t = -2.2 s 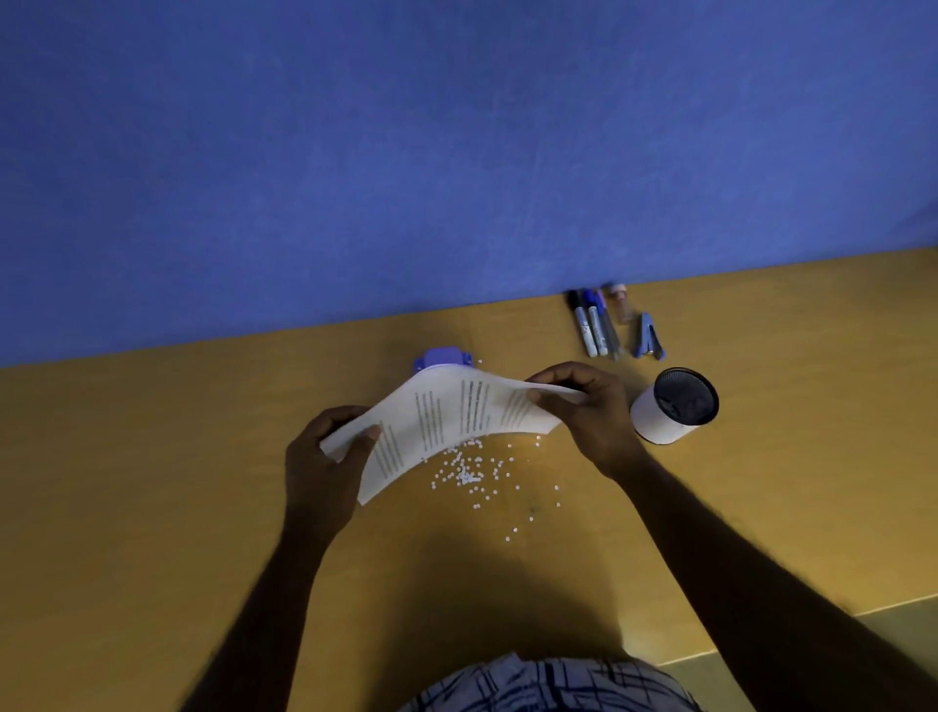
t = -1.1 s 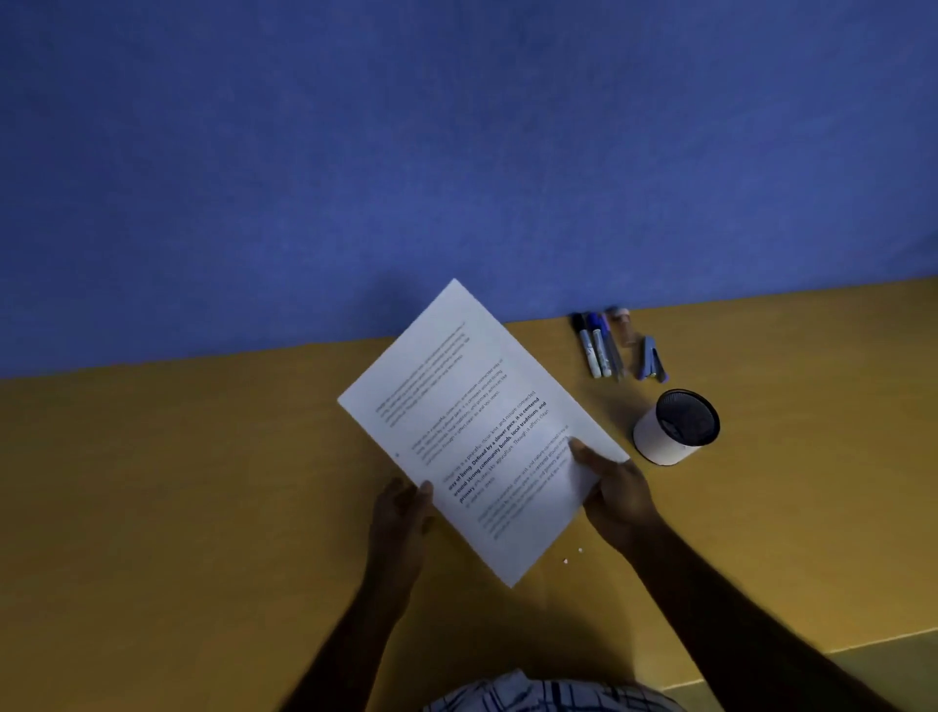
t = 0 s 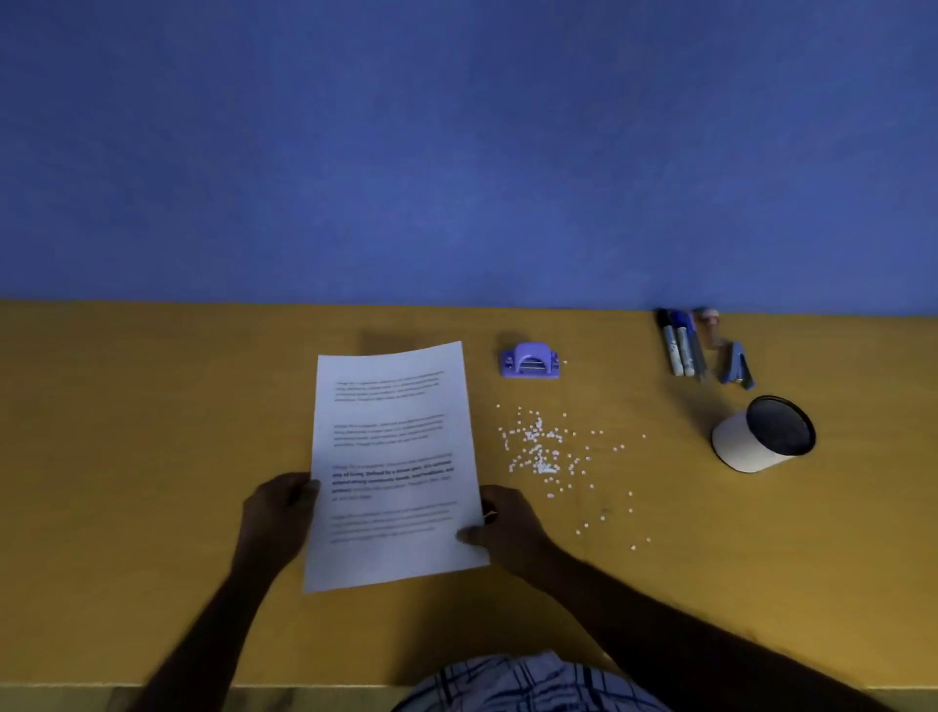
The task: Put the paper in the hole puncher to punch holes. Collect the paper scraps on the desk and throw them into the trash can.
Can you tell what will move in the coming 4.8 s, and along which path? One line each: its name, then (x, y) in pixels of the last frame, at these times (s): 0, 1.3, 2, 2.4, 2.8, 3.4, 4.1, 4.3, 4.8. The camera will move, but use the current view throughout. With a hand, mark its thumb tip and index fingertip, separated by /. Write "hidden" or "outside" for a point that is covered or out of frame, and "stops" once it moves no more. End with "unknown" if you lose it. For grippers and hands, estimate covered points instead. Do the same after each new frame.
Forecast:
printed white paper sheets: (393, 460) (370, 472) (362, 473) stops
small white paper scraps: (542, 454) (542, 454) (542, 454) (542, 454) (543, 451) (539, 461) (541, 474) stops
left hand: (311, 484)/(315, 490) (301, 482)/(297, 480) (484, 454)/(465, 421) (502, 436)/(484, 407) (525, 453)/(496, 408) (527, 487)/(502, 435) (533, 484)/(501, 426) (554, 505)/(512, 437) (563, 519)/(527, 453)
right hand: (458, 534)/(459, 502) (447, 511)/(458, 506) (576, 441)/(578, 414) (569, 384)/(566, 353) (567, 419)/(567, 385) (535, 443)/(529, 401) (601, 453)/(613, 407) (601, 460)/(623, 416) (559, 504)/(551, 456)

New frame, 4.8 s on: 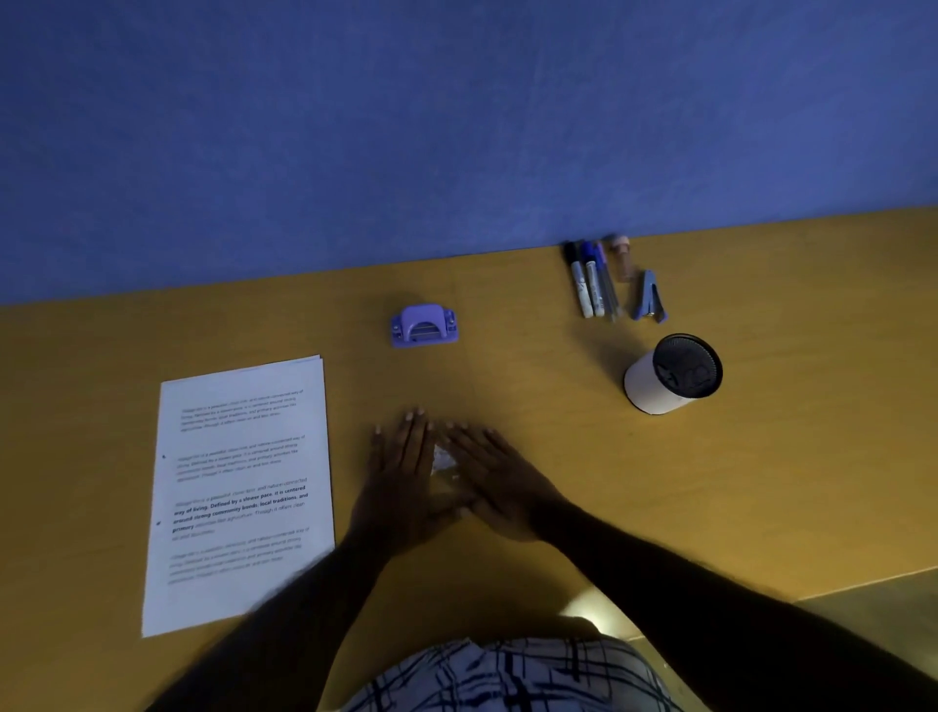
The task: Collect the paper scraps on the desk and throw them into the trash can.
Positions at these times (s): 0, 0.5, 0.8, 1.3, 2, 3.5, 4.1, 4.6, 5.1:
small white paper scraps: (443, 460) (471, 461) (470, 463) (448, 462) (473, 468) (480, 474) (478, 474) (486, 469) (478, 469)
left hand: (469, 503)/(430, 432) (492, 515)/(460, 438) (469, 514)/(439, 443) (442, 517)/(408, 445) (472, 516)/(448, 438) (459, 541)/(428, 474) (507, 570)/(448, 492) (511, 538)/(461, 464) (452, 523)/(418, 463)
right hand: (464, 487)/(452, 434) (511, 481)/(537, 437) (482, 473)/(503, 427) (446, 473)/(456, 419) (506, 513)/(530, 453) (490, 492)/(496, 434) (500, 479)/(513, 419) (509, 490)/(514, 431) (499, 523)/(477, 485)

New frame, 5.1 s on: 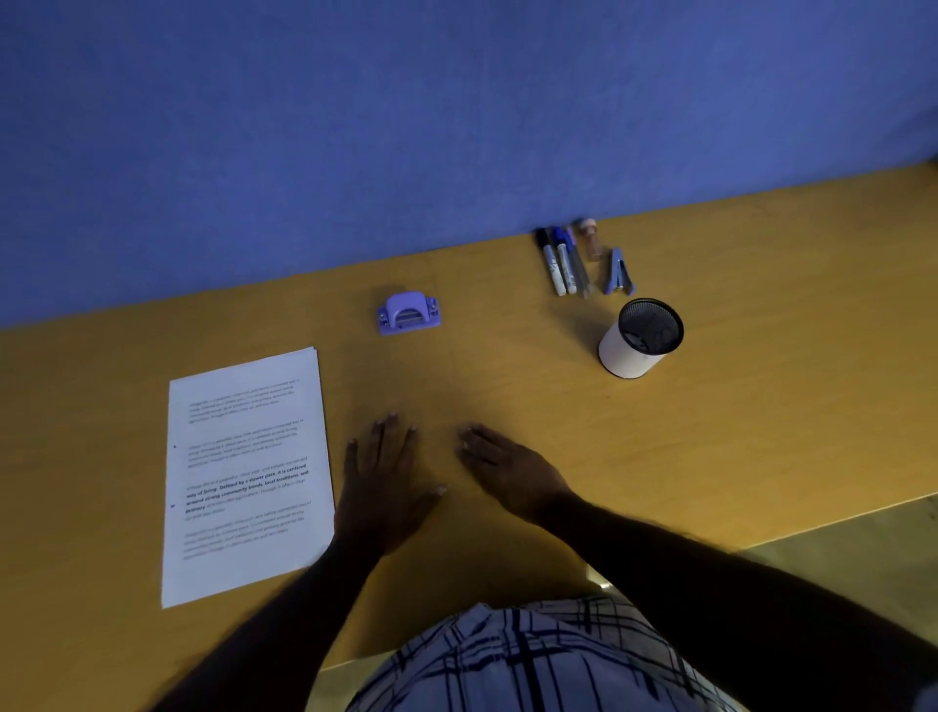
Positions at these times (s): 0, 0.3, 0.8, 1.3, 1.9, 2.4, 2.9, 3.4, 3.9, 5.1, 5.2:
small white paper scraps: (469, 446) (465, 447) (477, 448) (516, 414) (649, 324) (654, 315) (477, 453) (477, 453) (477, 453) (473, 447) (473, 444)
left hand: (442, 486)/(409, 436) (439, 477)/(408, 440) (440, 470)/(410, 441) (510, 440)/(494, 402) (572, 390)/(560, 370) (564, 378)/(552, 361) (503, 389)/(492, 368) (441, 428)/(438, 403) (436, 442)/(427, 423) (479, 464)/(469, 418) (480, 454)/(474, 418)
right hand: (488, 487)/(465, 453) (480, 474)/(469, 459) (491, 441)/(476, 438) (529, 413)/(519, 401) (671, 321)/(668, 313) (684, 309)/(667, 297) (673, 320)/(654, 307) (684, 309)/(672, 294) (648, 312)/(637, 304) (518, 447)/(512, 427) (523, 449)/(517, 430)

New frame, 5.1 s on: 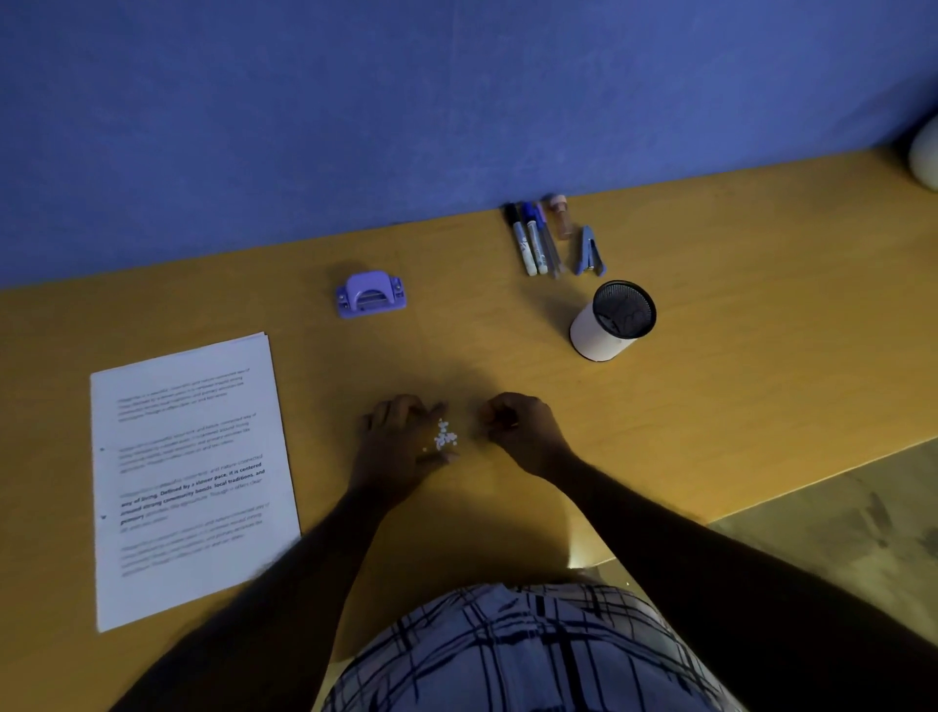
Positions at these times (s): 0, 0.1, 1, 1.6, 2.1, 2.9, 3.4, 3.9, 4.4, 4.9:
small white paper scraps: (444, 436) (444, 433) (441, 429) (426, 428) (430, 427) hidden hidden hidden hidden (436, 425)
left hand: (452, 455)/(440, 406) (453, 445)/(444, 406) (435, 427)/(429, 427) (409, 403)/(407, 402) (430, 394)/(431, 397) (640, 294)/(626, 294) (626, 302)/(635, 288) (613, 295)/(644, 282) (605, 289)/(620, 266) (446, 409)/(444, 370)
right hand: (492, 435)/(485, 415) (496, 438)/(490, 417) (450, 435)/(455, 422) (448, 428)/(447, 423) (484, 403)/(481, 409) (642, 295)/(635, 306) (649, 295)/(636, 289) (668, 295)/(647, 287) (655, 298)/(654, 267) (533, 398)/(531, 363)

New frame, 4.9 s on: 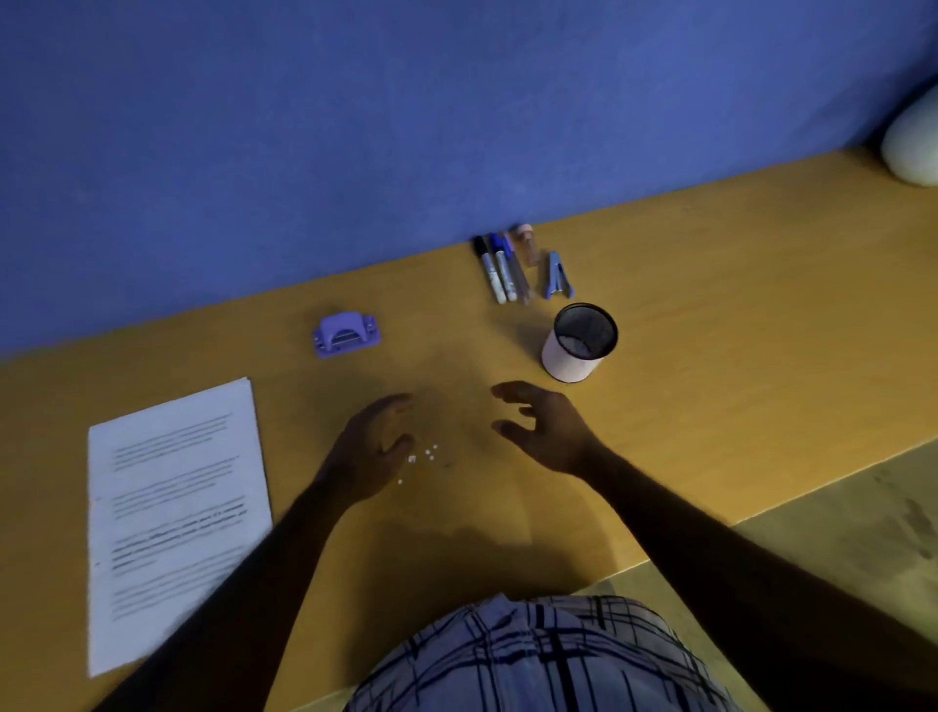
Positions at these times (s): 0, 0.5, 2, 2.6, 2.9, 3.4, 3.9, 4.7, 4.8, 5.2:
left hand: (411, 441)/(411, 403) (406, 517)/(371, 456) (399, 467)/(395, 447) (388, 461)/(389, 454) (384, 459)/(388, 451) (405, 473)/(402, 451) (420, 461)/(411, 457) (392, 461)/(390, 457) stops
right hand: (496, 425)/(495, 390) (428, 506)/(444, 430) (421, 466)/(417, 442) (464, 430)/(453, 416) (485, 425)/(478, 410) (453, 459)/(450, 444) (448, 470)/(444, 453) (424, 459)/(430, 441) (425, 458)/(427, 447) (424, 453)/(429, 449)

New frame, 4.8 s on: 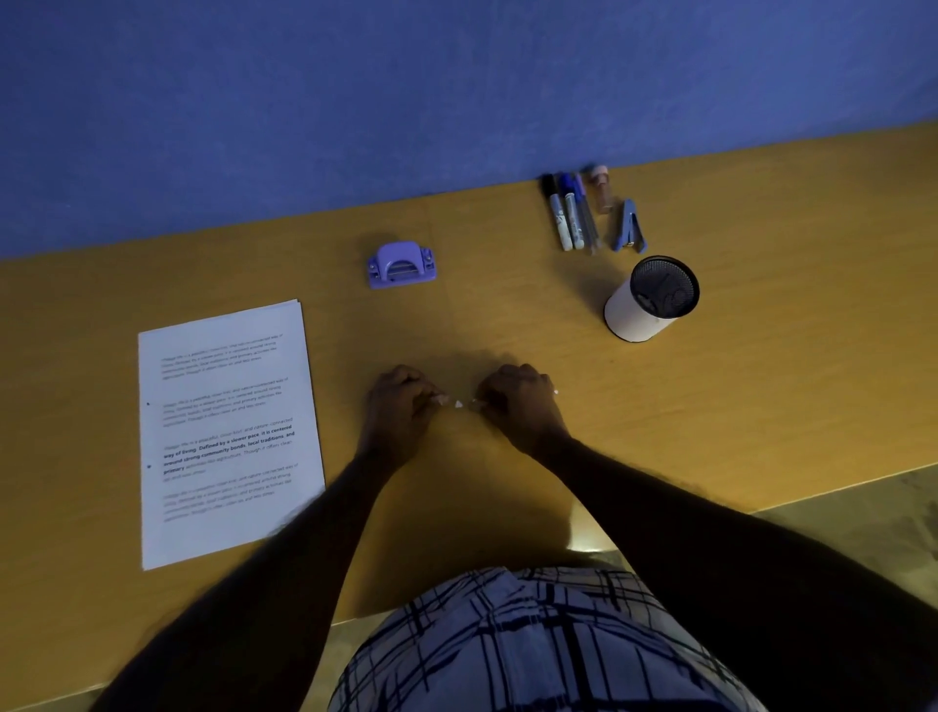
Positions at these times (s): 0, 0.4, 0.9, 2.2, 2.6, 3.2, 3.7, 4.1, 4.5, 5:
small white paper scraps: (457, 404) (458, 403) hidden (683, 254) (595, 310) (492, 366) (525, 342) (578, 311) (554, 320) (548, 321)
left hand: (442, 399)/(438, 395) (439, 396)/(436, 393) (519, 336)/(516, 338) (662, 251)/(683, 245) (568, 296)/(598, 298) (469, 351)/(496, 359) (495, 324)/(527, 335) (546, 286)/(579, 303) (519, 295)/(552, 314) (512, 295)/(547, 313)
right hand: (477, 402)/(479, 391) (476, 397)/(480, 394) (580, 325)/(586, 345) (712, 280)/(703, 255) (650, 324)/(640, 308) (559, 395)/(557, 390) (581, 388)/(576, 397) (600, 370)/(595, 361) (559, 432)/(563, 383) (614, 366)/(607, 348)

